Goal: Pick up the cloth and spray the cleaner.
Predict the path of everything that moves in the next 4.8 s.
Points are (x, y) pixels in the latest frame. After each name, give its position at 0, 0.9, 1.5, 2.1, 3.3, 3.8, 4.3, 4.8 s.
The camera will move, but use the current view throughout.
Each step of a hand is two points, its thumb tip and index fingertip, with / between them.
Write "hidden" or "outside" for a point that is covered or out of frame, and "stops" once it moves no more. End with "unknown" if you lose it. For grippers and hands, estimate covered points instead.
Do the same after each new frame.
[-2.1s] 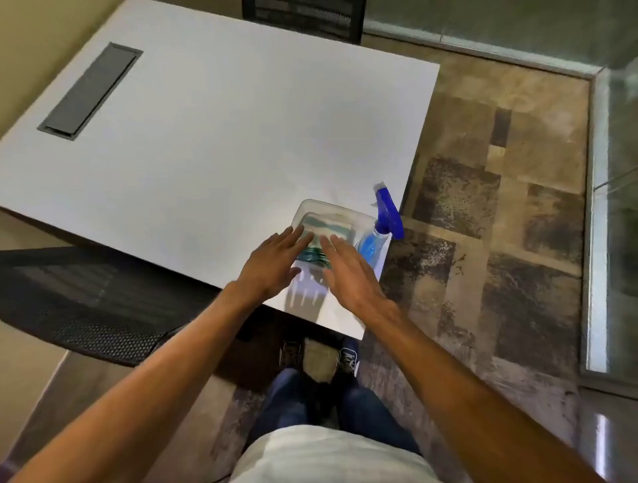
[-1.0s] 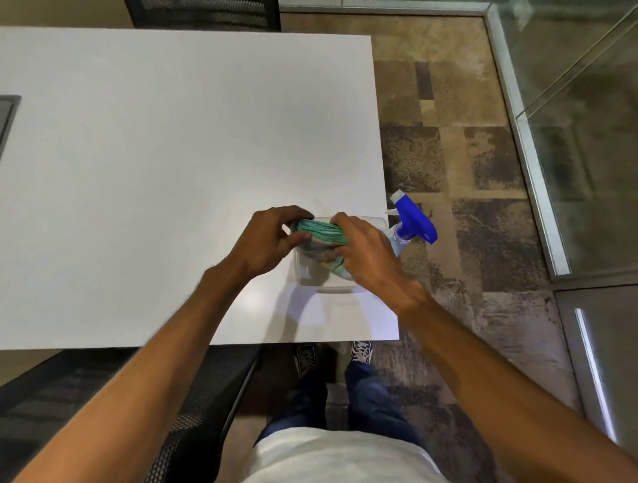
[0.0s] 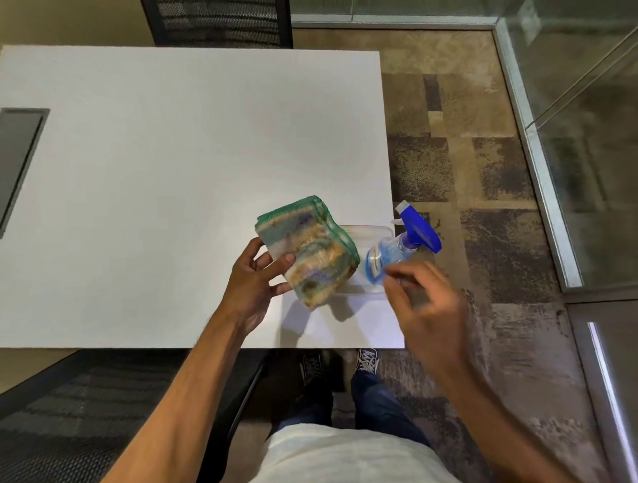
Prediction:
green-edged striped cloth: (308, 250) (307, 257) (293, 246) (297, 247) (292, 246) (297, 244) (289, 251) (297, 253)
blue spray bottle: (399, 247) (397, 246) (407, 255) (393, 322) (403, 307) (409, 260) (389, 241) (383, 251)
left hand: (293, 258)/(283, 234) (292, 264)/(281, 247) (279, 259)/(267, 238) (288, 262)/(272, 239) (284, 263)/(269, 235) (285, 259)/(268, 231) (276, 268)/(262, 240) (284, 270)/(269, 243)
right hand: (389, 279)/(388, 269) (383, 232)/(380, 213) (370, 226)/(373, 217) (330, 281)/(350, 293) (339, 262)/(366, 274) (388, 261)/(388, 217) (381, 250)/(384, 218) (375, 257)/(383, 228)

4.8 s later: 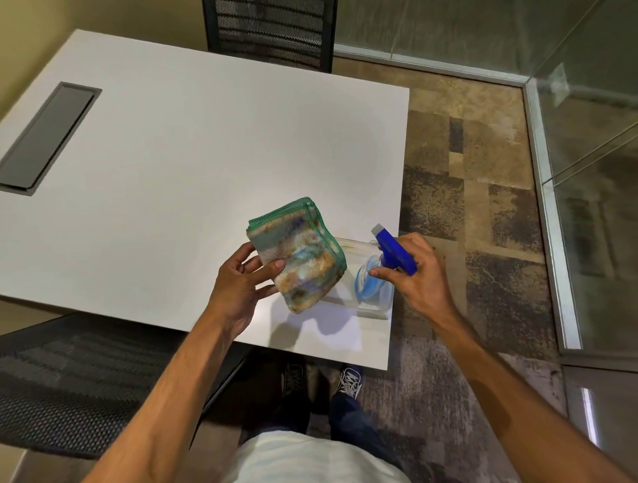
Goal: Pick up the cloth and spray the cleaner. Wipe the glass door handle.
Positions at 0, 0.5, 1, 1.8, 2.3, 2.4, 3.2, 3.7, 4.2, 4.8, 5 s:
green-edged striped cloth: (298, 253) (302, 252) (307, 250) (313, 235) (452, 269) (535, 286) outside outside outside outside outside
left hand: (284, 267)/(275, 239) (287, 264)/(279, 237) (292, 261)/(283, 234) (287, 250)/(286, 204) (389, 257)/(394, 198) (442, 250)/(438, 193) outside outside outside outside outside
right hand: (371, 271)/(384, 246) (384, 268)/(394, 237) (387, 268)/(401, 229) (353, 237)/(371, 187) (466, 294)/(490, 259) (533, 314)/(576, 294) outside outside outside outside outside

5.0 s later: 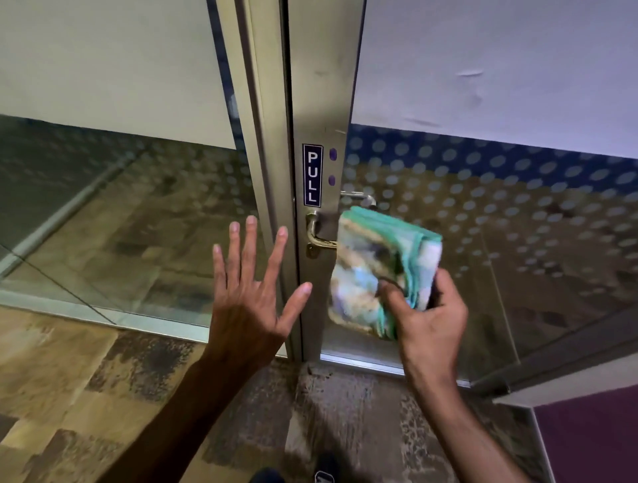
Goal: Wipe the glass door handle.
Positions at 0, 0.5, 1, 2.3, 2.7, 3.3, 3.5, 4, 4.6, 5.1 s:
green-edged striped cloth: (382, 271) (326, 150) (324, 171) (338, 164) (333, 201) (370, 216) (374, 180) (347, 172) (347, 214) (389, 174)
left hand: (302, 282)/(274, 230) (293, 223)/(271, 178) (279, 216)/(259, 173) (282, 220)/(263, 176) (287, 217)/(271, 175) (285, 220)/(269, 177) (285, 220)/(269, 178) (277, 220)/(261, 177) (289, 226)/(275, 187) (287, 226)/(273, 184)
right hand: (384, 285)/(401, 272) (336, 164)/(333, 168) (332, 188)/(321, 169) (342, 179)/(327, 151) (339, 210)/(324, 189) (390, 266)/(382, 205) (382, 217)/(392, 179) (344, 191)/(334, 167) (351, 235)/(334, 208) (401, 214)/(388, 169)

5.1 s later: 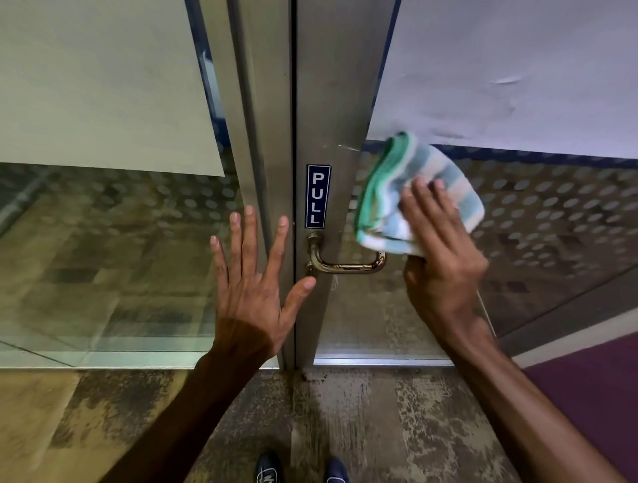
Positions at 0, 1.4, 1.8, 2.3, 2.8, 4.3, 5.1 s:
green-edged striped cloth: (416, 196) (373, 245) (422, 256) (324, 270) (334, 260) (372, 262) (419, 280)
left hand: (309, 270)/(278, 217) (304, 269)/(271, 217) (303, 272)/(273, 222) (286, 272)/(256, 224) (302, 267)/(272, 217) (296, 240)/(268, 195) (293, 231)/(266, 187)
right hand: (431, 238)/(418, 192) (404, 243)/(371, 229) (451, 293)/(424, 262) (320, 314)/(309, 280) (318, 283)/(317, 252) (374, 277)/(350, 273) (415, 275)/(432, 250)

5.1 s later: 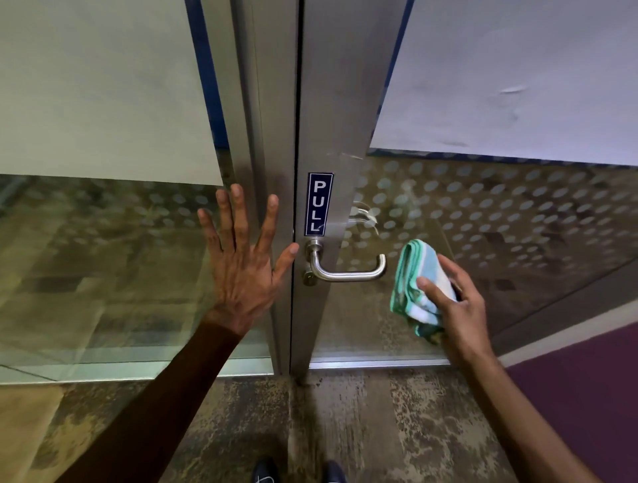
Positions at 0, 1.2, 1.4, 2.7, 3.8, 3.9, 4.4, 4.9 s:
green-edged striped cloth: (421, 287) (340, 282) (327, 284) (333, 268) (345, 263) (349, 265) (404, 270) (387, 303)
left hand: (293, 240)/(266, 196) (281, 239)/(257, 195) (275, 238)/(253, 192) (278, 243)/(254, 195) (289, 239)/(265, 193) (289, 238)/(265, 192) (296, 242)/(272, 194) (293, 236)/(270, 188)
right hand: (417, 282)/(433, 256) (349, 266)/(354, 274) (335, 271)/(340, 275) (323, 276)/(310, 256) (349, 280)/(320, 273) (353, 283)/(323, 275) (403, 291)/(378, 281) (389, 293)/(407, 278)

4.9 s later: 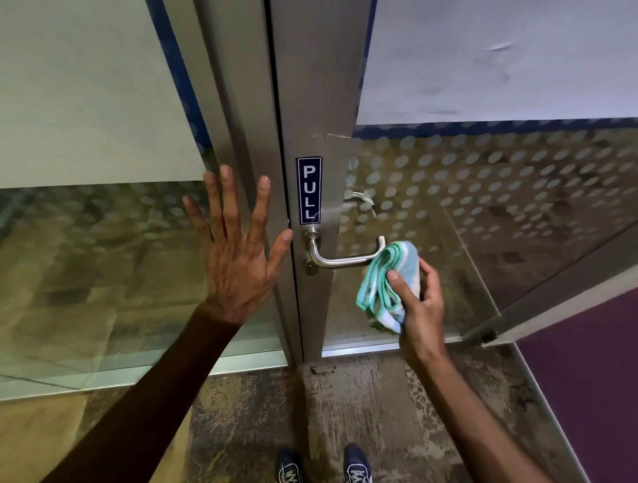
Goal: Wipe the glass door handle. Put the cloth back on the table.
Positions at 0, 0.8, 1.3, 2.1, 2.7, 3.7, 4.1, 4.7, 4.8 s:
green-edged striped cloth: (390, 285) (359, 258) (346, 264) (324, 273) (288, 305) (262, 338) (202, 342) outside outside
left hand: (287, 225)/(258, 178) (273, 223)/(241, 177) (282, 226)/(250, 178) (284, 226)/(256, 177) (266, 228)/(234, 180) (212, 351)/(217, 328) (115, 446)/(70, 389) outside outside
right hand: (391, 275)/(408, 258) (361, 250)/(369, 244) unknown

